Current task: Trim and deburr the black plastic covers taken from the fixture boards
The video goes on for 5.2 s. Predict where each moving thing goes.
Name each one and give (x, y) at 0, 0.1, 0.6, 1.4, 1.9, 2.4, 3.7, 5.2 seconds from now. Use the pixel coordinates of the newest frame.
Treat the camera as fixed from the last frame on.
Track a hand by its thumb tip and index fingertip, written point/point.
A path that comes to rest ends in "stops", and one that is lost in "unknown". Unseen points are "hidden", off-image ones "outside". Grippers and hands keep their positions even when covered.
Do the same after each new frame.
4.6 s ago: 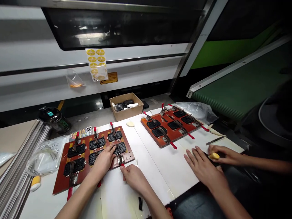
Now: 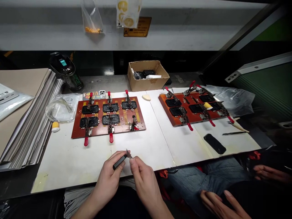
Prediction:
black plastic cover: (120, 161) (121, 163) (122, 163) (122, 161) (121, 162) (124, 171) (115, 184) (115, 159)
slim utility knife: (131, 158) (140, 154) (150, 153) (126, 166) (148, 158) (144, 150) (133, 157) (120, 159)
left hand: (126, 159)/(130, 152) (128, 160)/(131, 152) (128, 161)/(132, 153) (124, 164)/(132, 154) (128, 160)/(132, 152) (129, 163)/(132, 157) (122, 172)/(128, 170) (121, 156)/(124, 148)
right hand: (132, 159)/(134, 171) (141, 154)/(140, 166) (144, 150)/(141, 151) (125, 167)/(128, 179) (141, 156)/(141, 159) (137, 144)/(137, 153) (123, 156)/(123, 163) (122, 161)/(122, 175)

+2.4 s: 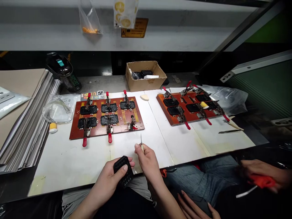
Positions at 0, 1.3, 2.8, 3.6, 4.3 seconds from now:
black plastic cover: (124, 170) (114, 183) (114, 158) stops
slim utility knife: (142, 149) (132, 156) (120, 159) (133, 157) (129, 156)
left hand: (128, 163)/(131, 157) (121, 171)/(127, 170) (120, 155)/(123, 148) (120, 157)/(123, 148) (119, 158)/(124, 150)
right hand: (136, 144)/(136, 153) (122, 156)/(123, 162) (121, 160)/(121, 174) (123, 155)/(124, 148) (122, 154)/(116, 156)

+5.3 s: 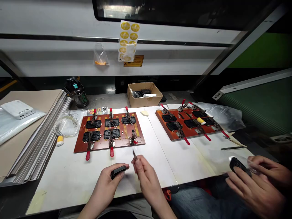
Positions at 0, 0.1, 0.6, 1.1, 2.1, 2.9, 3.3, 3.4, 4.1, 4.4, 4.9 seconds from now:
black plastic cover: (118, 171) (119, 169) (121, 168) (122, 169) (119, 169) (116, 172) (118, 175) (119, 178) (117, 175) stops
slim utility knife: (136, 159) (126, 174) (120, 176) (120, 177) (122, 175) (134, 166) (140, 169) (147, 167) (141, 157) (140, 160) (145, 168)
yellow and white scraper tool: (60, 141) (60, 141) (60, 141) (60, 141) (60, 141) (60, 141) (60, 141) (60, 141) (60, 141) (58, 140) (78, 155)
left hand: (126, 170)/(129, 166) (124, 168)/(128, 163) (122, 174)/(130, 161) (123, 173)/(130, 162) (122, 173)/(127, 163) (124, 170)/(126, 166) (124, 173)/(128, 168) (122, 175)/(129, 169) (102, 186)/(110, 177) (62, 148)/(61, 145) (77, 160)/(75, 155)
right hand: (136, 161)/(131, 165) (127, 171)/(127, 182) (122, 177)/(121, 186) (121, 177)/(120, 185) (121, 176)/(122, 188) (126, 165)/(127, 161) (137, 154)/(137, 164) (144, 154)/(142, 162) (143, 161)/(141, 154) (140, 160)/(139, 157) (126, 179)/(123, 180)

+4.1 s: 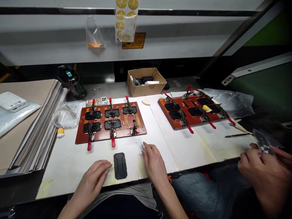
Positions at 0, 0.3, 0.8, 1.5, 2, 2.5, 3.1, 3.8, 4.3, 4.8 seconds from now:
slim utility knife: (144, 148) (144, 151) (148, 158) stops
yellow and white scraper tool: (61, 132) (57, 134) (79, 149) (124, 169) (130, 177) (129, 175) (125, 167) (132, 151) (126, 164) (122, 158)
left hand: (106, 176)/(113, 168) (64, 142)/(63, 139) (80, 153)/(77, 149) (121, 177)/(123, 159) (120, 178)/(120, 157) stops
right hand: (146, 152)/(144, 145) (144, 151)/(143, 148) (129, 170)/(126, 171) (125, 173)/(123, 165) (132, 183)/(127, 178) (128, 180)/(122, 172) (181, 156)/(162, 157) (131, 154)/(131, 150) (127, 168)/(125, 165) (126, 164)/(123, 159)

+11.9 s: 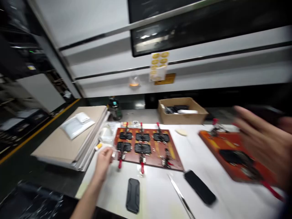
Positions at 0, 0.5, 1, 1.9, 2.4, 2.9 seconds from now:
small clear plastic bag: (109, 151) (125, 174) (151, 212) outside (163, 209) (110, 190)

